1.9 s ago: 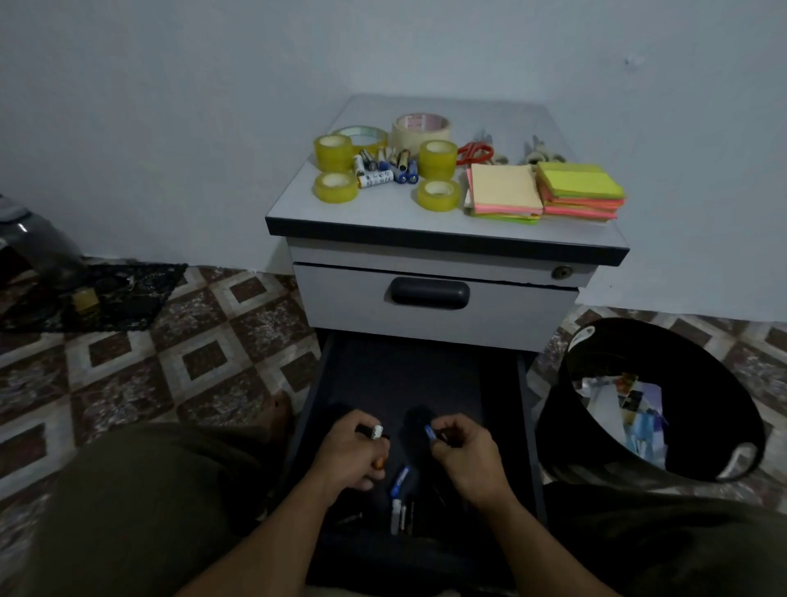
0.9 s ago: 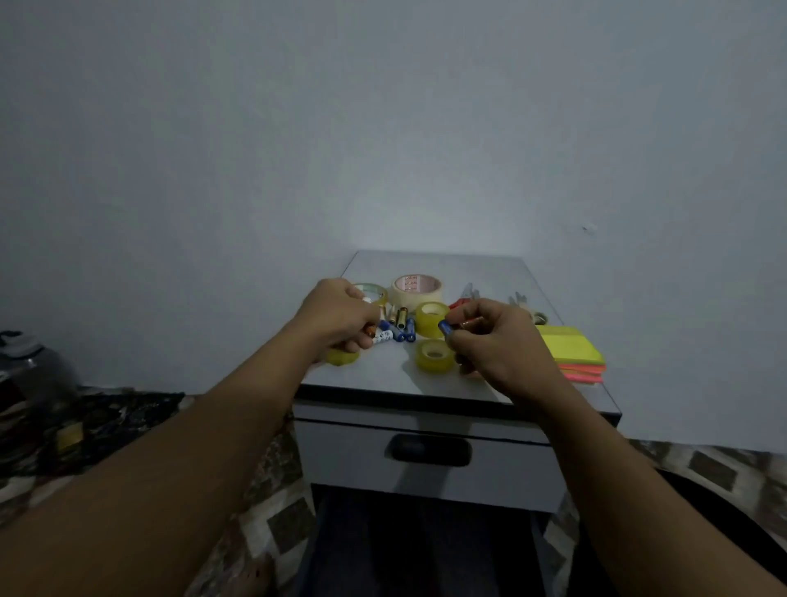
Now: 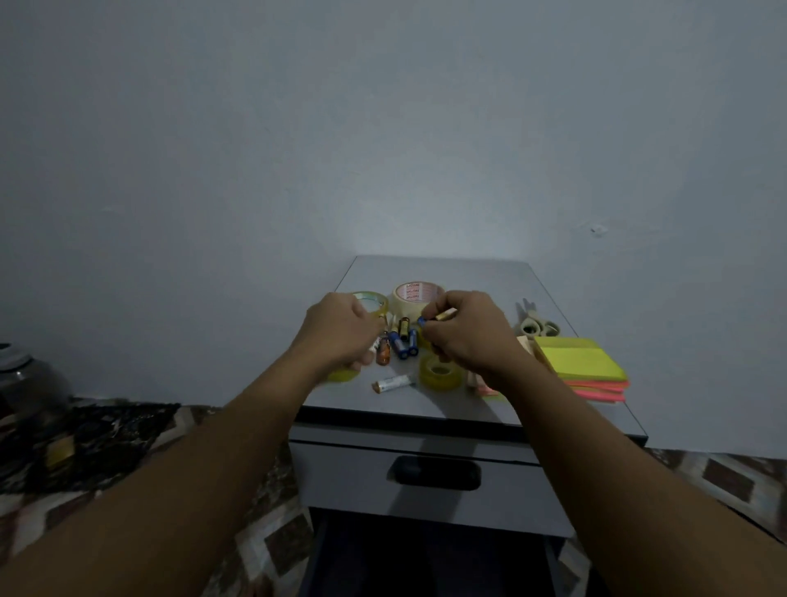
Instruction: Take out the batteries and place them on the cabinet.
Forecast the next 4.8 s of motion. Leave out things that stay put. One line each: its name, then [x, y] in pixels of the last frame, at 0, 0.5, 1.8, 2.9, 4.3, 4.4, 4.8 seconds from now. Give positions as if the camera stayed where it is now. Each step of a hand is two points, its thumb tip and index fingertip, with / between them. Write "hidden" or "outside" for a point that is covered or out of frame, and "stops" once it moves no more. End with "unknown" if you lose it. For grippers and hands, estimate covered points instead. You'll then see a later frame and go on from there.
blue battery bunch: [430, 320] [403, 316] hidden hidden hidden hidden hidden
white battery: [392, 384] [394, 391] [362, 345] stops
left hand: [376, 322]/[370, 328] [403, 391]/[381, 390] [354, 330]/[342, 345] outside outside outside outside
right hand: [422, 327]/[424, 322] [405, 319]/[404, 314] [405, 313]/[403, 309] outside outside outside outside

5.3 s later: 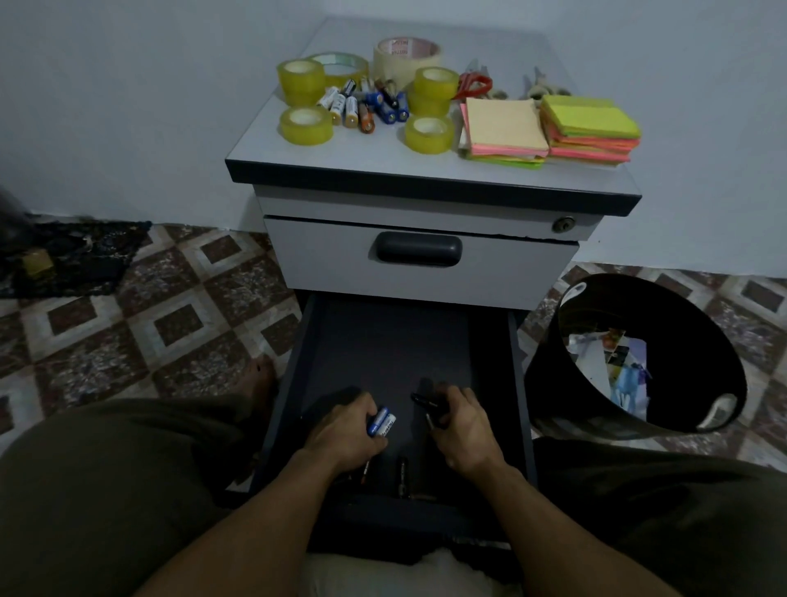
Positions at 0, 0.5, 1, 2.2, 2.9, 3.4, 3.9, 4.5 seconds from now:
blue and white batteries: [381, 422] [383, 419] [385, 411] [384, 357] [335, 87] hidden hidden [358, 88]
black batteries: [428, 406] [426, 406] [424, 408] [434, 362] [462, 68] [438, 52] [437, 50] [400, 45]
left hand: [385, 440]/[376, 418] [386, 430]/[374, 419] [386, 423]/[375, 417] [389, 375]/[389, 365] [344, 88]/[337, 95] [376, 85]/[356, 78] [379, 92]/[333, 64] [312, 40]/[303, 68]
right hand: [434, 423]/[433, 391] [420, 418]/[425, 384] [422, 414]/[424, 406] [433, 378]/[443, 370] [459, 94]/[476, 84] [439, 70]/[447, 67] [438, 70]/[447, 63] [398, 56]/[413, 52]

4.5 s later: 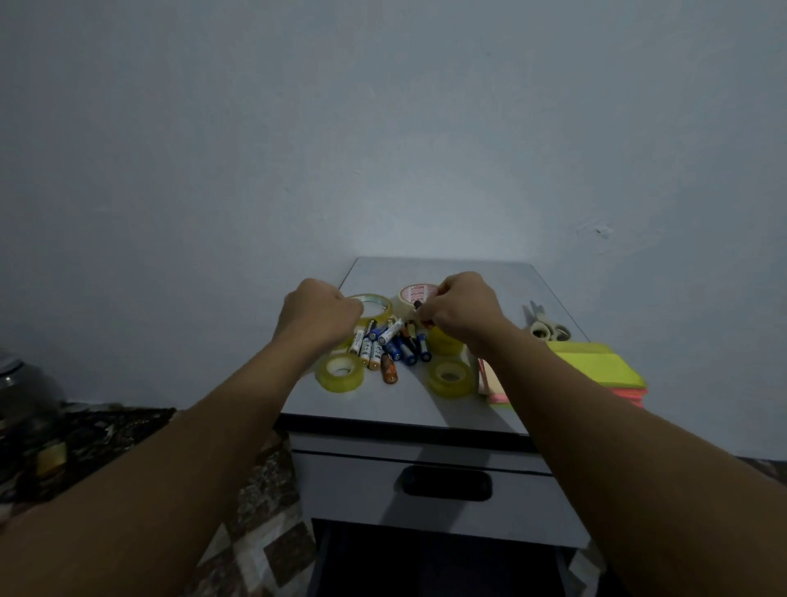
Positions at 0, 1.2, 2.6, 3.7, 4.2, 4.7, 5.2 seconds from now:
black batteries: [421, 306] [414, 327] stops
left hand: [351, 308]/[341, 324] [320, 387]/[329, 403] outside outside outside outside outside
right hand: [419, 313]/[430, 308] [445, 333]/[441, 336] outside outside outside outside outside

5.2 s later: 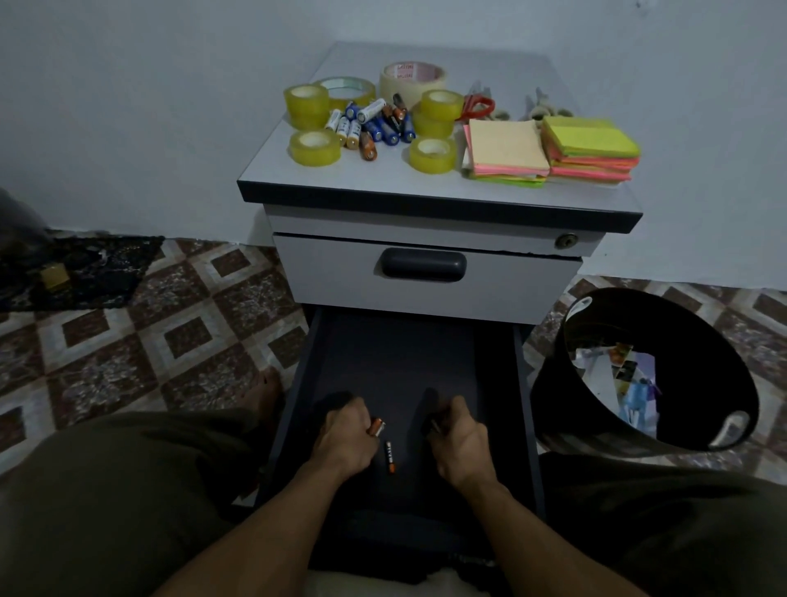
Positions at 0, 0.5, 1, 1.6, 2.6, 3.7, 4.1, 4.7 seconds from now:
orange and silver batteries: [376, 427] [380, 403] [360, 312] [343, 95] [360, 97] stops
black and copper batteries: [437, 425] [438, 410] [447, 321] [447, 88] [417, 66] [391, 102] stops
left hand: [369, 436]/[367, 429] [381, 418]/[365, 409] [363, 328]/[321, 311] [356, 83]/[350, 77] [362, 71]/[345, 79] [259, 63]/[263, 80] [318, 199]/[316, 220] [362, 431]/[344, 439]
right hand: [436, 428]/[440, 416] [430, 420]/[438, 406] [445, 333]/[466, 303] [449, 101]/[466, 81] [417, 75]/[428, 65] [417, 56]/[409, 42] [449, 140]/[446, 137] [418, 423]/[409, 413]

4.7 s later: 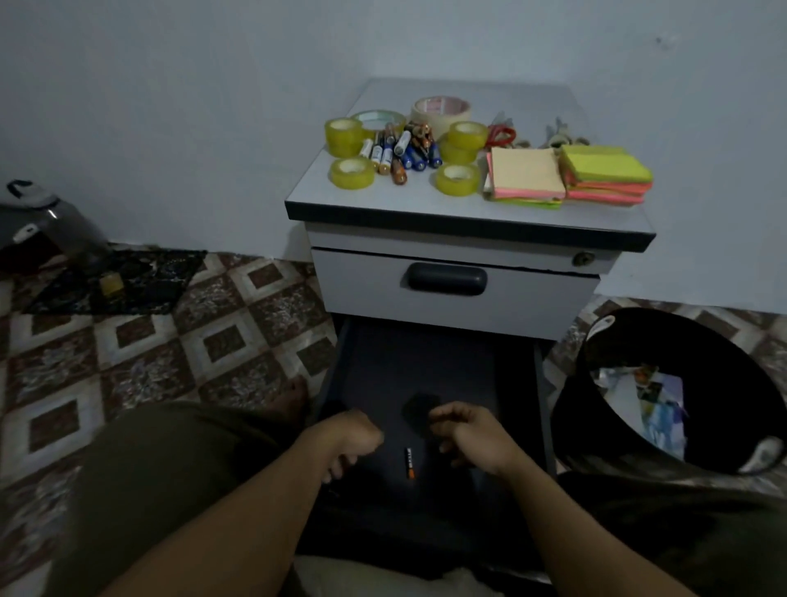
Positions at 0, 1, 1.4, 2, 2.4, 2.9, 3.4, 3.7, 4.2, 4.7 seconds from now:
slim dark battery: hidden hidden [406, 507] [412, 470] [406, 461] [408, 459] [398, 425] [401, 375] [362, 202] [371, 167]
slim black battery with orange end: [409, 463] [409, 463] [409, 463] [409, 463] [417, 459] [432, 442] [439, 425] [448, 379] [477, 208] [473, 136]
left hand: [384, 434]/[367, 443] [396, 454]/[389, 471] [401, 438]/[398, 463] [411, 478]/[415, 430] [410, 467]/[412, 443] [415, 448]/[399, 443] [400, 436]/[403, 428] [408, 387]/[405, 377] [378, 213]/[373, 212] [395, 130]/[372, 126]
right hand: [438, 430]/[429, 420] [434, 449]/[431, 468] [437, 457]/[424, 459] [438, 465]/[429, 440] [425, 470]/[431, 448] [436, 448]/[441, 444] [448, 431]/[448, 427] [452, 392]/[457, 385] [488, 222]/[490, 214] [479, 147]/[484, 140]

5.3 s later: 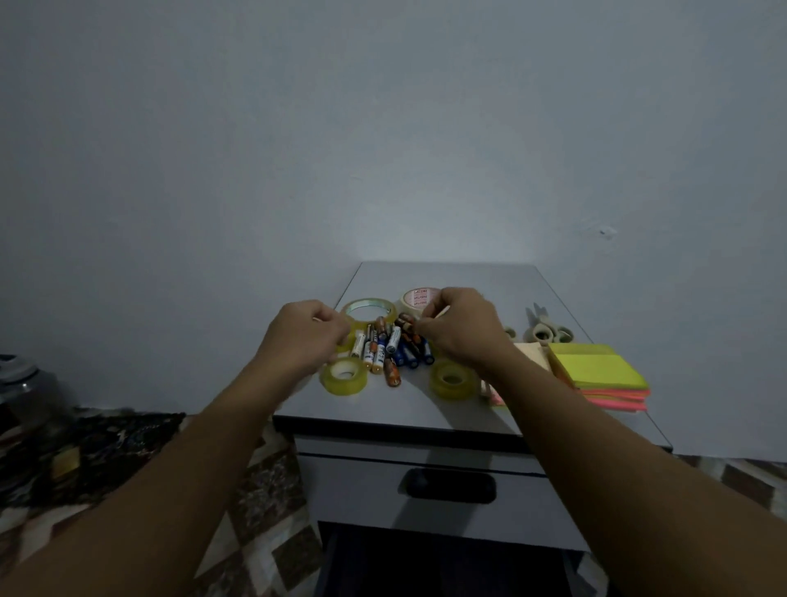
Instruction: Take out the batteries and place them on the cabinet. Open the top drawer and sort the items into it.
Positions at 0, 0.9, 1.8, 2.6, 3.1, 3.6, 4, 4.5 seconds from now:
dark-lined lower cabinet drawer: [445, 569] [445, 569] [445, 569] outside outside outside [450, 577] [447, 581]
left hand: [343, 324]/[346, 329] [323, 337]/[331, 343] outside outside [422, 587]/[434, 582] [413, 573]/[396, 536] [425, 551]/[417, 520] [396, 561]/[339, 499]
right hand: [422, 322]/[425, 322] [393, 298]/[407, 315] outside outside outside [486, 594]/[499, 571] [469, 543]/[474, 518] [468, 516]/[463, 497]

